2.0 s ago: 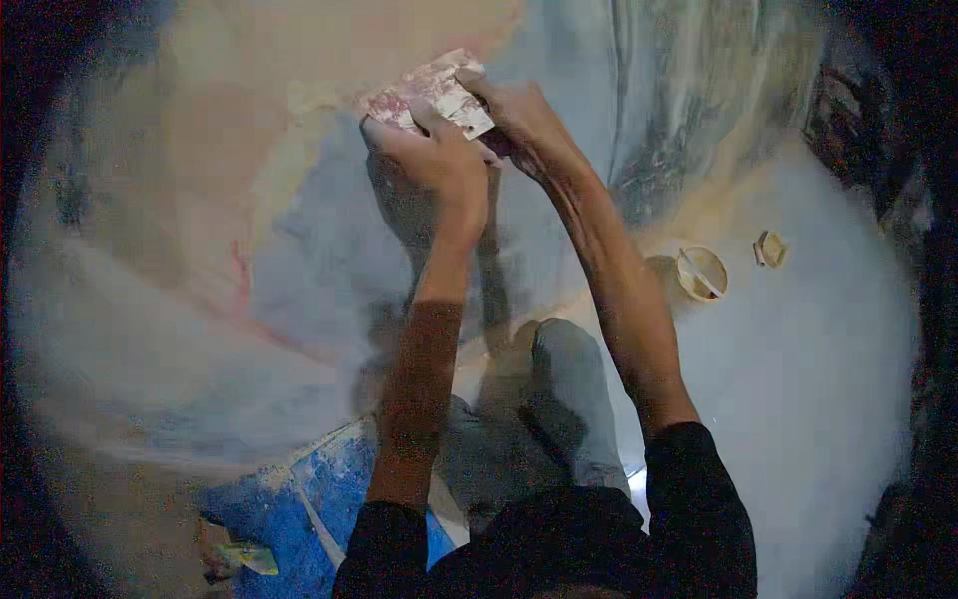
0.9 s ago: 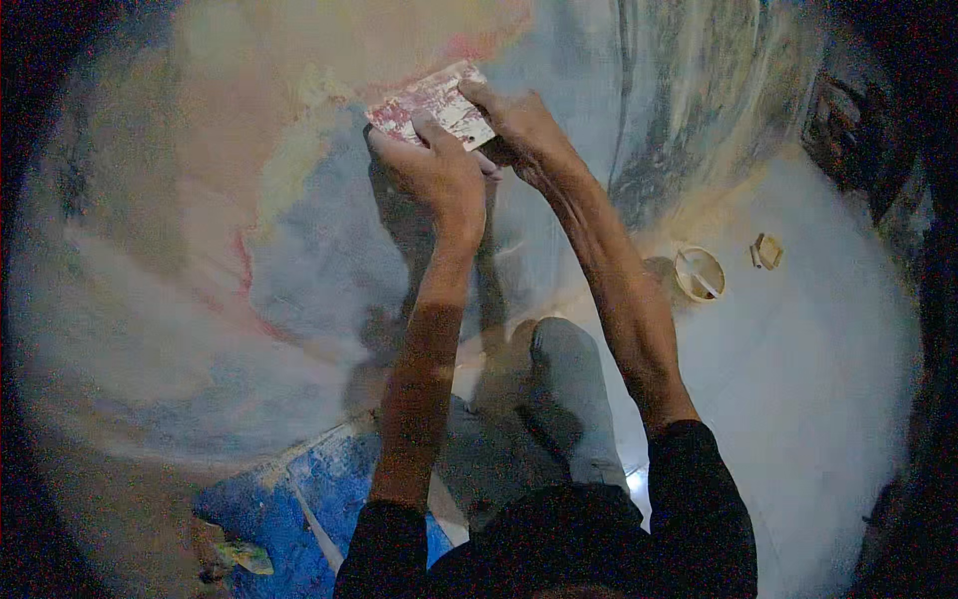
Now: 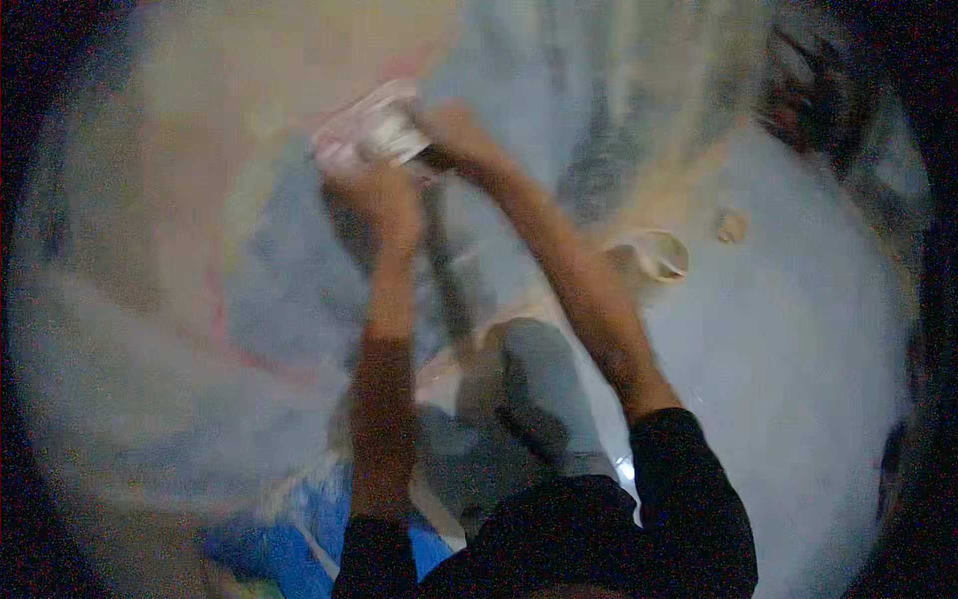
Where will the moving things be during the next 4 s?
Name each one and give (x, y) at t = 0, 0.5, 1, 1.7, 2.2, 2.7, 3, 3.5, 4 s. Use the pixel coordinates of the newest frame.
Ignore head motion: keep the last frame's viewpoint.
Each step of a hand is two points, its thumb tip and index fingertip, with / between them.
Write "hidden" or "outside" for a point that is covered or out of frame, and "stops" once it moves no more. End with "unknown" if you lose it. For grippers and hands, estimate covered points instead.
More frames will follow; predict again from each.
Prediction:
red paint-stained scraper: (373, 129) (362, 137) (394, 139) (396, 113) (379, 101) (396, 101) (379, 100) (410, 102) (395, 98)
left hand: (348, 149)/(340, 157) (335, 157)/(332, 161) (386, 308)/(392, 299) (309, 397)/(305, 390) (296, 204)/(293, 187) (317, 193)/(305, 176) (323, 204)/(304, 181) (326, 185)/(319, 170) (333, 205)/(325, 188)
right hand: (383, 119)/(383, 133) (377, 144)/(376, 148) (422, 117)/(448, 107) (410, 91)/(434, 90) (406, 76)/(442, 71) (411, 86)/(449, 84) (400, 82)/(448, 70) (413, 101)/(479, 72) (424, 100)/(465, 68)

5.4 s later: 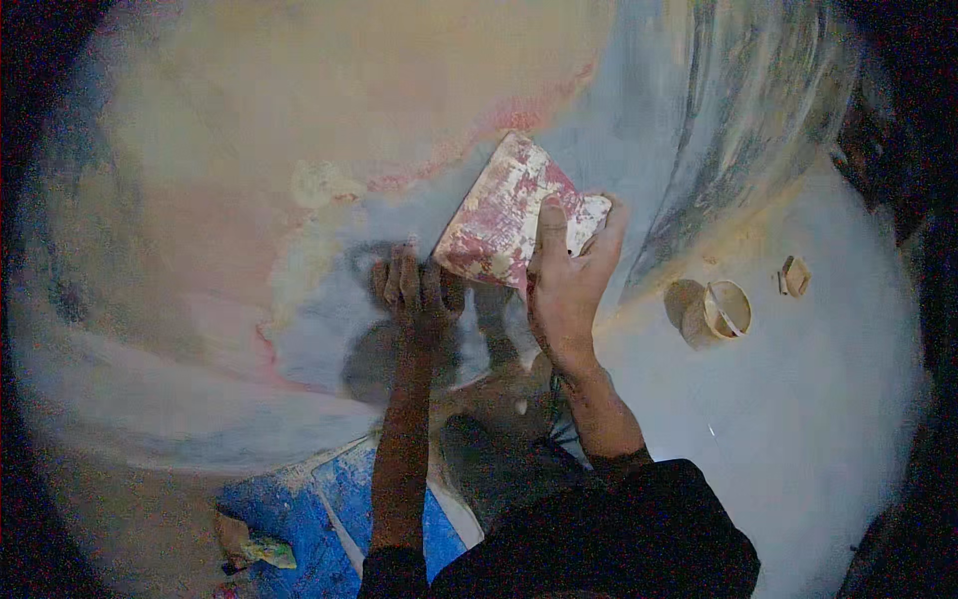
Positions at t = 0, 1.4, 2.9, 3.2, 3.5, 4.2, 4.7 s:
red paint-stained scraper: (509, 214) (524, 212) (556, 200) (537, 214) (518, 211) (537, 204) (527, 213)
left hand: (452, 271)/(430, 258) (446, 267)/(436, 252) (465, 259)/(454, 245) (443, 267)/(429, 249) (437, 263)/(427, 248) (448, 266)/(442, 256) (436, 271)/(433, 260)
right hand: (549, 206)/(581, 196) (563, 194)/(598, 185) (593, 174)/(616, 171) (572, 186)/(608, 180) (546, 186)/(571, 179) (567, 185)/(589, 184) (556, 177)/(585, 174)

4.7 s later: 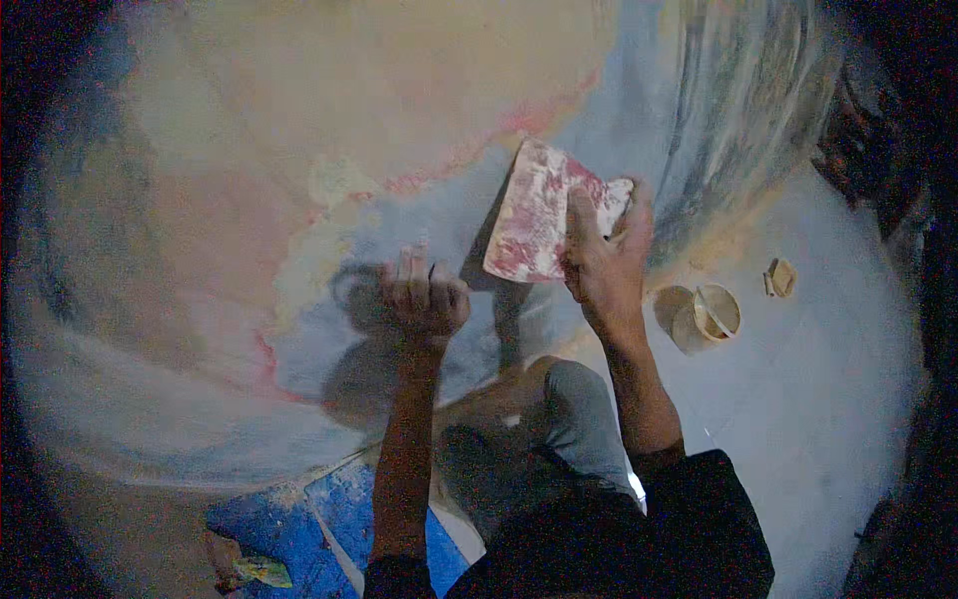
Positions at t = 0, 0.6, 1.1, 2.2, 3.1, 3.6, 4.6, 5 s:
red paint-stained scraper: (545, 213) (544, 200) (548, 198) (560, 202) (556, 196) (565, 196) (552, 192) (564, 196)
right hand: (575, 177)/(600, 175) (580, 177)/(604, 172) (588, 173)/(603, 179) (590, 175)/(609, 175) (584, 175)/(603, 168) (592, 171)/(616, 165) (578, 160)/(602, 156) (588, 166)/(617, 162)

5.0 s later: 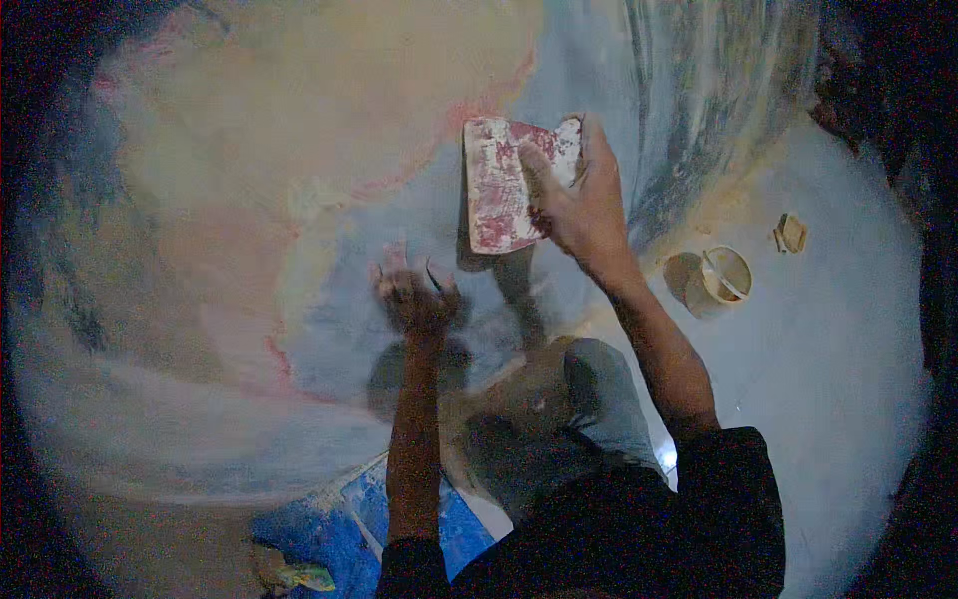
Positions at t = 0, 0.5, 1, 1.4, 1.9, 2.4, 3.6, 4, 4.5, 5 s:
red paint-stained scraper: (512, 181) (468, 177) (505, 208) (547, 302) (576, 287) (595, 299) (596, 148) (580, 147) (580, 147) (562, 129)
left hand: (433, 262)/(413, 251) (445, 266)/(427, 247) (444, 260)/(418, 232) (450, 287)/(441, 268) (492, 432)/(503, 425) (501, 440)/(508, 434) (612, 229)/(581, 174) (607, 201)/(596, 128) (594, 171)/(591, 116) (584, 180)/(573, 141)
right hand: (529, 148)/(561, 138) (505, 139)/(535, 124) (520, 179)/(552, 164) (558, 285)/(577, 280) (588, 269)/(598, 261) (608, 283)/(613, 268) (626, 141)/(627, 139) (608, 141)/(608, 138) (599, 125)/(599, 144) (595, 101)/(600, 132)

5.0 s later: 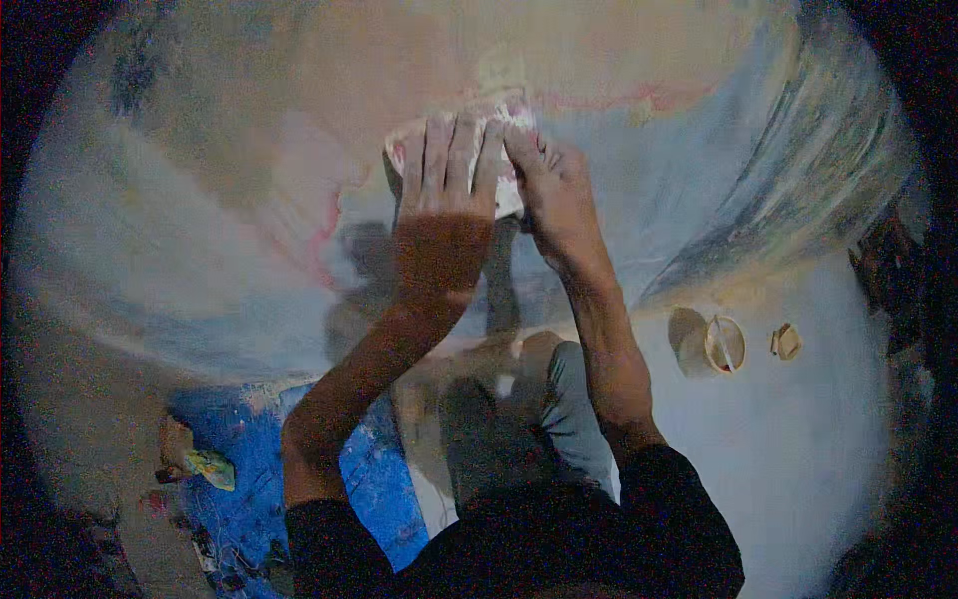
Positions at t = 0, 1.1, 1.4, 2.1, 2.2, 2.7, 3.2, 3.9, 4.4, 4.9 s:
red paint-stained scraper: (465, 154) (458, 153) (457, 156) (463, 169) (477, 172) (464, 172) (473, 187) (472, 166) (472, 180) (446, 153)
right hand: (510, 135)/(508, 169) (507, 129)/(493, 149) (506, 136)/(490, 153) (502, 156)/(492, 168) (513, 152)/(501, 172) (496, 152)/(492, 179) (514, 165)/(497, 184) (514, 145)/(503, 181) (507, 155)/(504, 184) (487, 141)/(488, 179)

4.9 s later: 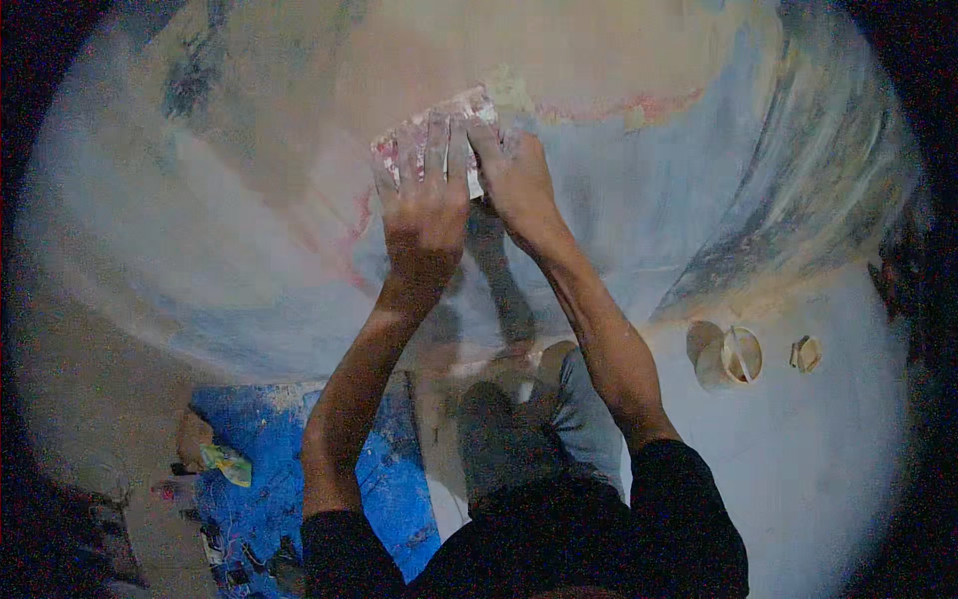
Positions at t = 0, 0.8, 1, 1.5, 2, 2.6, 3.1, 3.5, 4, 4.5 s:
red paint-stained scraper: (439, 142) (443, 174) (429, 157) (435, 168) (481, 330) (496, 388) (490, 376) (592, 42) hidden hidden
left hand: (459, 188)/(453, 136) (464, 205)/(460, 155) (464, 190)/(451, 145) (468, 195)/(452, 147) (495, 351)/(480, 311) (484, 398)/(477, 386) (487, 409)/(482, 387) (476, 402)/(480, 393) (458, 394)/(458, 388) (450, 428)/(452, 423)
right hand: (477, 130)/(481, 168) (473, 149)/(469, 171) (471, 136)/(463, 158) (474, 144)/(471, 165) (516, 317)/(516, 316) (507, 401)/(516, 389) (495, 389)/(499, 381) (635, 17)/outside unknown

